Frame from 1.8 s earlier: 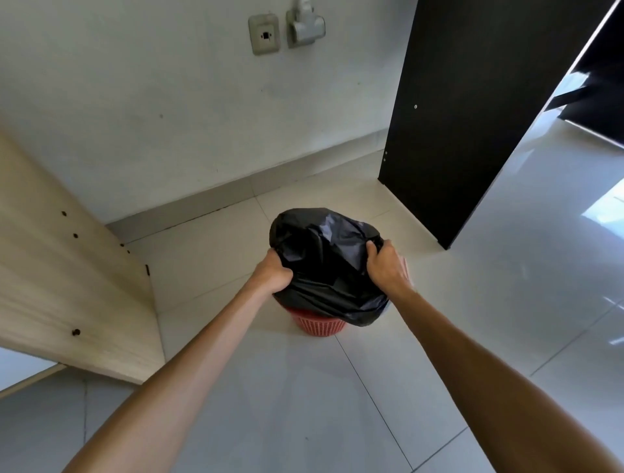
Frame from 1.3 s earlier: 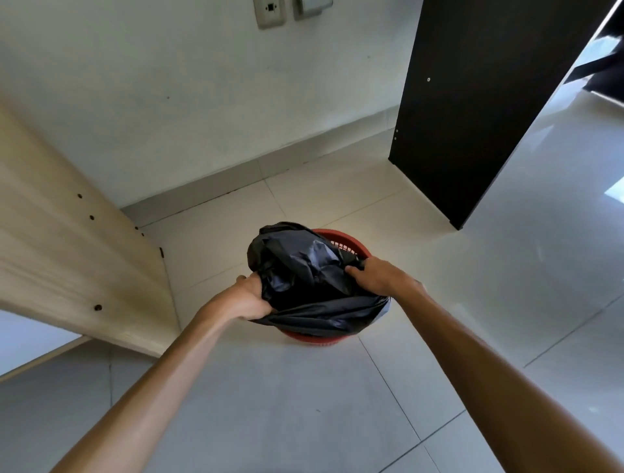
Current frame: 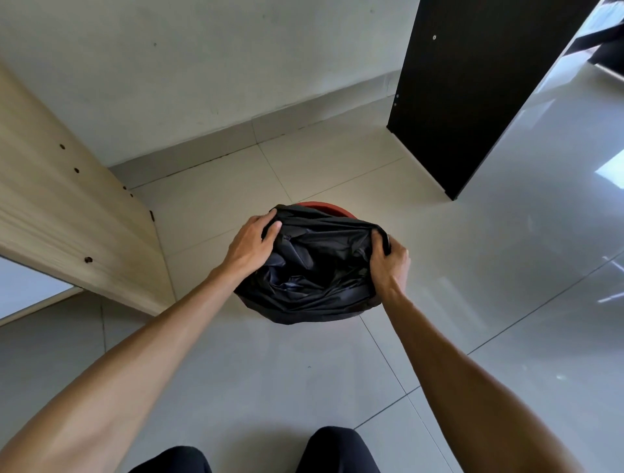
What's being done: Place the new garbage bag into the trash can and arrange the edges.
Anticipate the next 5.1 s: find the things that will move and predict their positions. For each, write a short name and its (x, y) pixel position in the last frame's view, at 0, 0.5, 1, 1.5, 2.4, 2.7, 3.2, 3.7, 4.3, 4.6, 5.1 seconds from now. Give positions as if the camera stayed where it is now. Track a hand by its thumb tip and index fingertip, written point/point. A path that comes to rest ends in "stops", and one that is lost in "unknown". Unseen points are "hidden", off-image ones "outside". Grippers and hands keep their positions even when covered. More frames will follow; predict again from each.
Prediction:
black garbage bag: (312, 265) (305, 266) (305, 262) (305, 261) (319, 252) (320, 270) (322, 268) (319, 282) (316, 286) (317, 277) (317, 274)
left hand: (278, 222)/(274, 210) (294, 201)/(294, 202) (293, 218)/(292, 229) (293, 205)/(295, 216) (315, 182)/(315, 187) (308, 216)/(308, 219) (325, 322)/(313, 286) (273, 340)/(289, 331) (279, 272)/(278, 260) (294, 286)/(289, 243) (302, 260)/(297, 253)
right hand: (376, 232)/(372, 251) (341, 224)/(348, 215) (348, 224)/(342, 233) (361, 212)/(357, 222) (342, 178)/(331, 198) (347, 211)/(352, 234) (375, 249)/(393, 245) (367, 336)/(380, 303) (352, 265)/(342, 258) (336, 248)/(342, 250) (330, 306)/(317, 282)

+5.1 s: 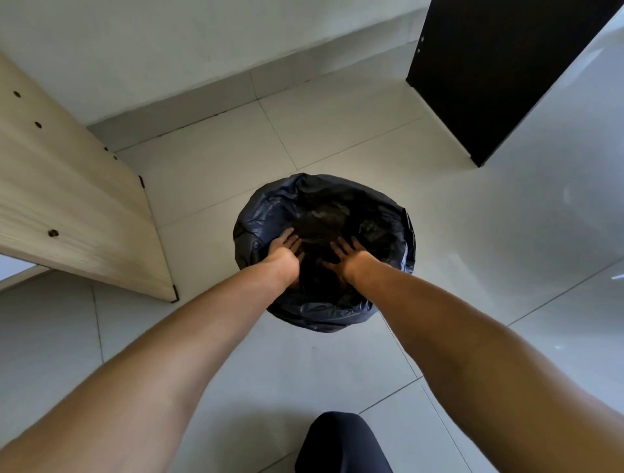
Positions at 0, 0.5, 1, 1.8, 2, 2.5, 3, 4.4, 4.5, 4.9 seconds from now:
black garbage bag: (324, 250) (323, 252) (324, 253) (322, 254) (323, 259) (303, 250) (301, 248) (288, 226) (287, 228) (283, 219)
red plastic trash can: (324, 253) (324, 253) (324, 253) (324, 253) (324, 253) (324, 253) (324, 253) (290, 227) (289, 229) (284, 221)
left hand: (306, 235)/(302, 226) (302, 265)/(297, 253) (279, 189)/(281, 179) (234, 268)/(244, 270) (257, 276)/(270, 285) (274, 306)/(275, 310) (257, 310)/(271, 294) (238, 253)/(235, 261) (241, 254)/(236, 262) (211, 189)/(219, 209)
right hand: (337, 285)/(324, 258) (335, 282)/(332, 267) (351, 178)/(355, 163) (404, 236)/(408, 231) (398, 255)/(386, 269) (356, 287)/(355, 292) (343, 298)/(326, 287) (350, 265)/(334, 256) (350, 262)/(335, 252) (338, 178)/(337, 199)

